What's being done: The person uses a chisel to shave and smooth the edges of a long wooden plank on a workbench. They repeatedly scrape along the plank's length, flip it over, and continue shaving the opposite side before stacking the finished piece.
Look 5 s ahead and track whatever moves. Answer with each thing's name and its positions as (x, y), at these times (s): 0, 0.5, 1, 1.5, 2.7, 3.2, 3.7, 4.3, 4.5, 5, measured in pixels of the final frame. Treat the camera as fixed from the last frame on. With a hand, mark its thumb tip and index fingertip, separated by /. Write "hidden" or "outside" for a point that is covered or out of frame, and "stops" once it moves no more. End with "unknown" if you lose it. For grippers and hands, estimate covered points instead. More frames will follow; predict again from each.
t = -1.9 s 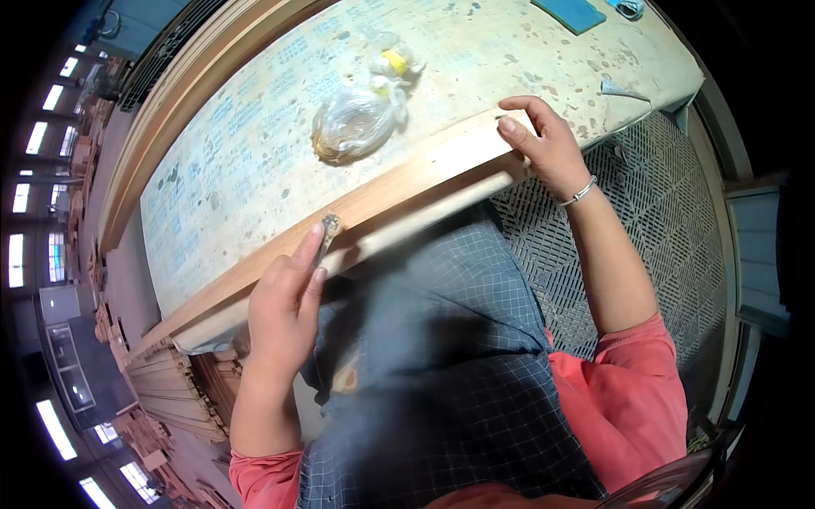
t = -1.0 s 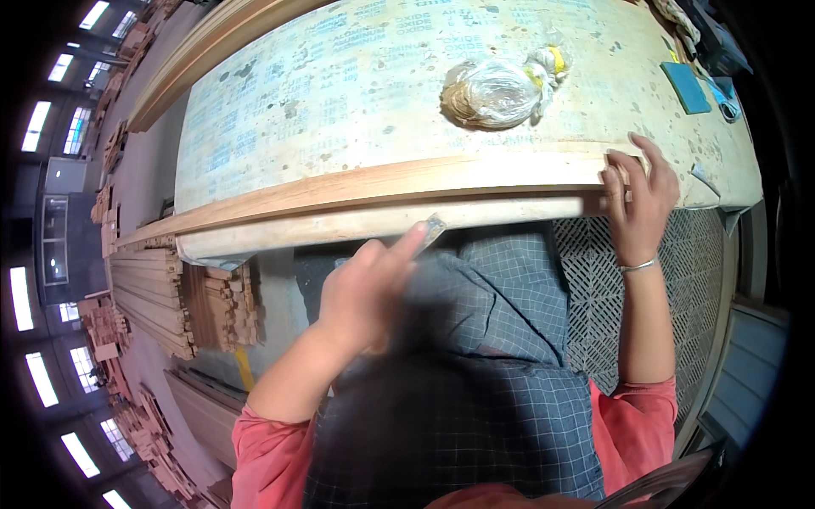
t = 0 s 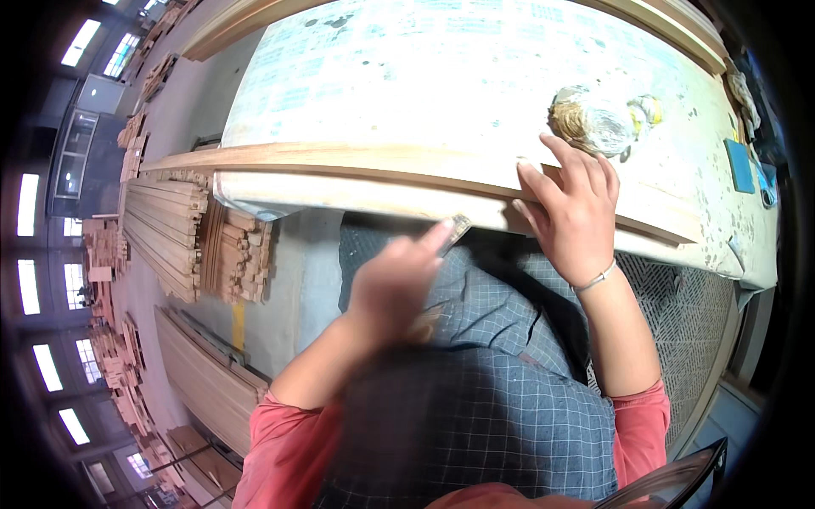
long wooden plank: (401, 163) (392, 162) (387, 162) (384, 161) (434, 172) (442, 176) (447, 179) stops
chisel-like putty knife with wooden handle: (450, 237) (401, 164) (411, 173) (355, 168) (415, 169) (395, 168) (387, 155) (400, 149) (399, 164) (423, 181)
left hand: (431, 262)/(448, 225) (384, 199)/(395, 164) (394, 196)/(405, 167) (345, 188)/(351, 159) (402, 204)/(406, 163) (390, 190)/(392, 160) (375, 167)/(389, 150) (391, 142)/(409, 145) (386, 184)/(400, 155) (401, 208)/(417, 174)
right hand: (530, 204)/(529, 166) (509, 200)/(522, 155) (508, 199)/(520, 154) (508, 198)/(523, 156) (586, 224)/(606, 162) (561, 219)/(582, 157) stops

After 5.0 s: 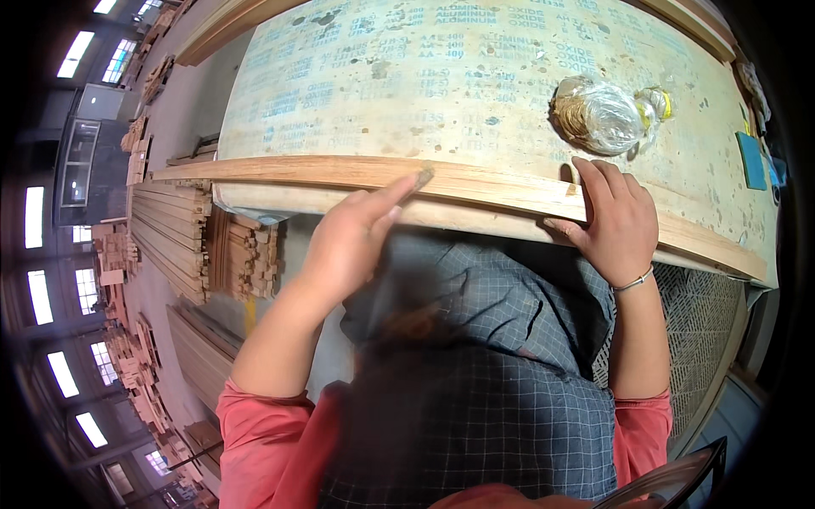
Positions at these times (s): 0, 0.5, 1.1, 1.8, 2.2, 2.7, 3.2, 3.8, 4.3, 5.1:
long wooden plank: (446, 182) (439, 171) (439, 171) (439, 171) (439, 171) (439, 171) (403, 167) (400, 168) (414, 176) (419, 183)
chisel-like putty knife with wooden handle: (415, 186) (428, 199) (452, 226) (468, 278) (450, 280) (421, 268) (331, 169) (356, 167) (359, 169) (378, 181)
plastic bag of wood filler: (604, 116) (604, 116) (596, 101) (547, 176) (545, 189) (588, 97) stops
left hand: (393, 215)/(409, 178) (411, 240)/(420, 199) (430, 262)/(443, 225) (447, 246)/(482, 201) (427, 239)/(458, 198) (405, 241)/(436, 209) (324, 193)/(328, 163) (344, 194)/(350, 166) (349, 201)/(351, 169) (372, 216)/(371, 182)
right hand: (560, 222)/(582, 161) (613, 170)/(620, 116) (589, 130)/(595, 76) (518, 181)/(542, 135) (552, 182)/(526, 148) (601, 105)/(580, 67) (523, 211)/(534, 171) (521, 207)/(534, 174) (530, 197)/(529, 176) (531, 192)/(525, 180)

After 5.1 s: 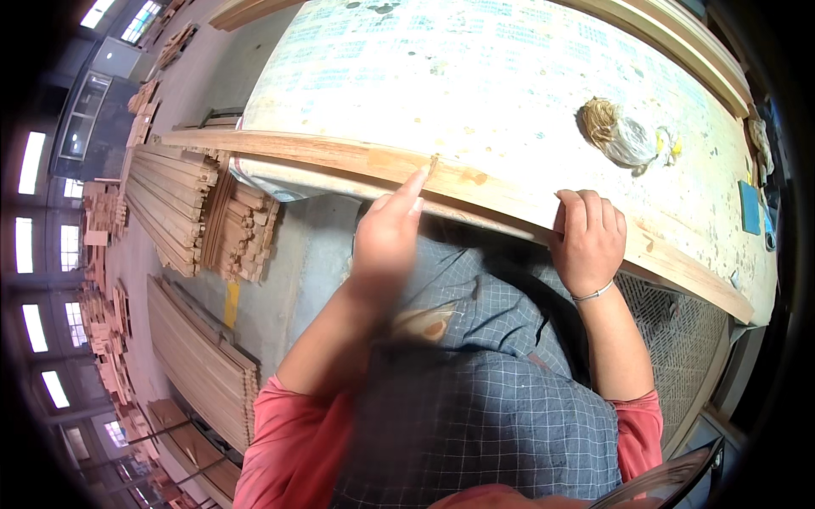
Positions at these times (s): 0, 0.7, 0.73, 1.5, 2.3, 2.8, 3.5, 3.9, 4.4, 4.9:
long wooden plank: (458, 182) (457, 194) (458, 194) (448, 167) (457, 169) (464, 174) (452, 160) (443, 154) (443, 155) (461, 163)
chisel-like putty knife with wooden handle: (429, 171) (407, 192) (410, 202) (356, 167) (392, 169) (457, 172) (355, 185) (335, 136) (357, 147) (363, 169)
left hand: (417, 203)/(421, 170) (391, 198)/(400, 187) (396, 208)/(407, 199) (349, 190)/(354, 156) (377, 191)/(383, 161) (437, 211)/(452, 170) (355, 210)/(349, 181) (329, 155)/(335, 135) (346, 171)/(352, 145) (348, 195)/(356, 163)
right hand: (566, 206)/(564, 194) (563, 229)/(560, 214) (563, 229)/(560, 213) (626, 248)/(632, 213) (624, 250)/(628, 215) (625, 247)/(628, 213) (611, 228)/(618, 175) (523, 193)/(540, 163) (523, 193)/(538, 161) (635, 230)/(644, 201)

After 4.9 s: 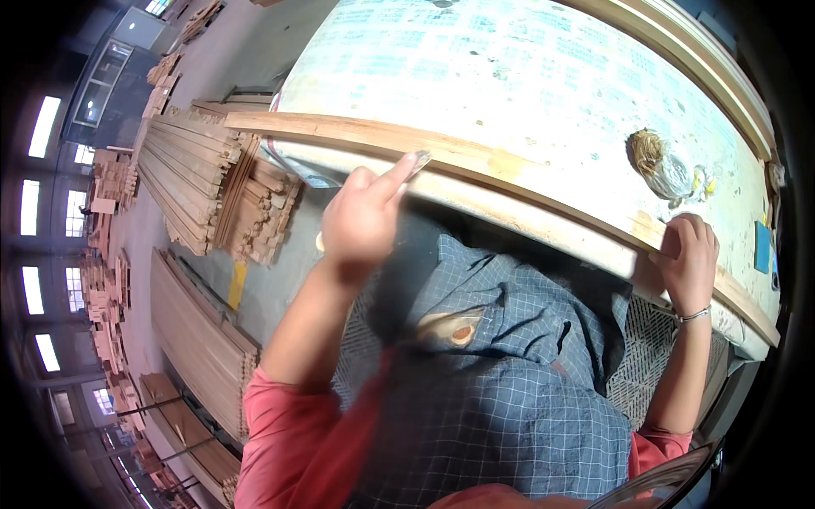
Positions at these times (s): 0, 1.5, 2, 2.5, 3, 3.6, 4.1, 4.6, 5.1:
long wooden plank: (509, 171) (509, 173) (511, 179) (504, 182) (503, 181) (503, 184) (503, 185) (508, 185) (515, 189)
chisel-like putty knife with wooden handle: (416, 165) (424, 149) (348, 160) (349, 169) (353, 149) (386, 157) (331, 152) (399, 169) (306, 156)
left hand: (397, 190)/(410, 157) (423, 178)/(432, 150) (348, 183)/(346, 152) (344, 203)/(344, 171) (349, 174)/(356, 147) (362, 177)/(368, 153) (331, 170)/(335, 148) (380, 191)/(390, 157) (307, 179)/(302, 150)
right hand: (663, 257)/(675, 230) (549, 206)/(571, 187) (611, 237)/(629, 209) (623, 245)/(633, 210) (623, 246)/(635, 211) (622, 246)/(635, 213) (620, 248)/(634, 214) (625, 245)/(640, 214) (622, 244)/(636, 201)

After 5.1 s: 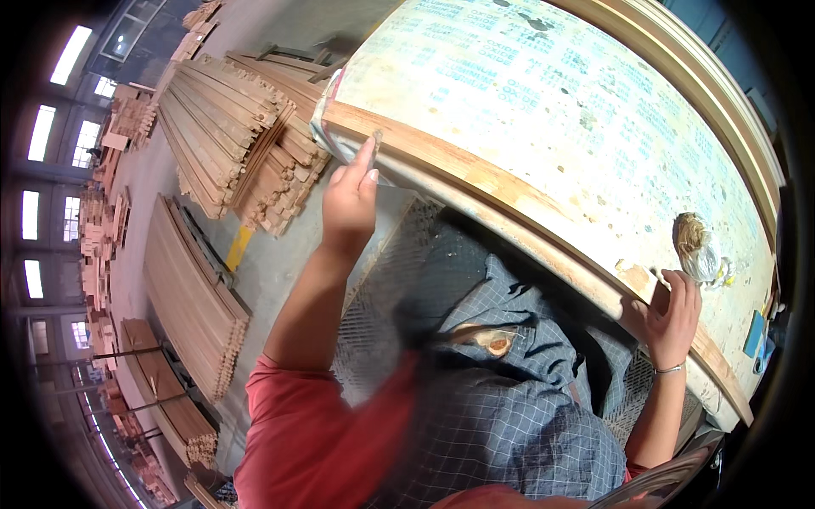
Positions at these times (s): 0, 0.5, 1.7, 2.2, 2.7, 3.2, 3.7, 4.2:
long wooden plank: (567, 232) (565, 231) (543, 213) (545, 215) (562, 227) stops
chisel-like putty knife with wooden handle: (374, 149) (402, 137) (330, 165) (327, 118) (481, 175) (474, 165) (479, 190) (455, 166)
left hand: (370, 175)/(371, 141) (387, 161)/(396, 135) (333, 186)/(325, 159) (323, 133)/(324, 114) (449, 209)/(471, 175) (454, 195)/(465, 166) (449, 216)/(468, 187) (445, 193)/(457, 166)
right hand: (645, 307)/(670, 275) (636, 303)/(659, 279) (616, 300)/(652, 258) (622, 291)/(650, 256) (617, 289)/(647, 257) stops

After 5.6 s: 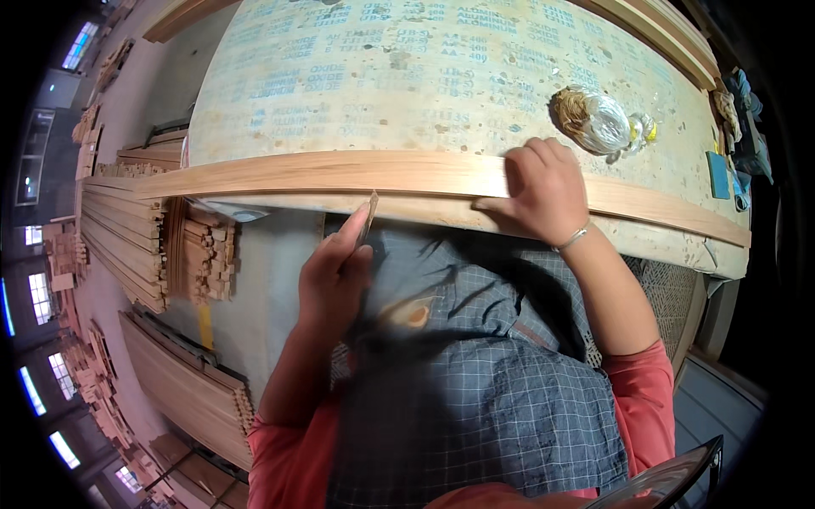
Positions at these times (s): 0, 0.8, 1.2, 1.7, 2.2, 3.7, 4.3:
long wooden plank: (427, 172) (439, 173) (473, 185) (459, 178) (424, 170) (493, 179) (473, 178)
chisel-like putty knife with wooden handle: (368, 219) (383, 225) (379, 225) (346, 236) (365, 239) (567, 201) (530, 224)
left hand: (357, 250)/(358, 209) (373, 251)/(372, 212) (370, 252)/(371, 208) (351, 257)/(341, 218) (364, 262)/(355, 227) (534, 230)/(560, 202) (507, 254)/(527, 216)
right hand: (487, 203)/(514, 167) (634, 220)/(653, 183) (523, 214)/(561, 180) (563, 211)/(600, 175) (580, 186)/(603, 175) (591, 217)/(620, 197) (594, 219)/(621, 195)

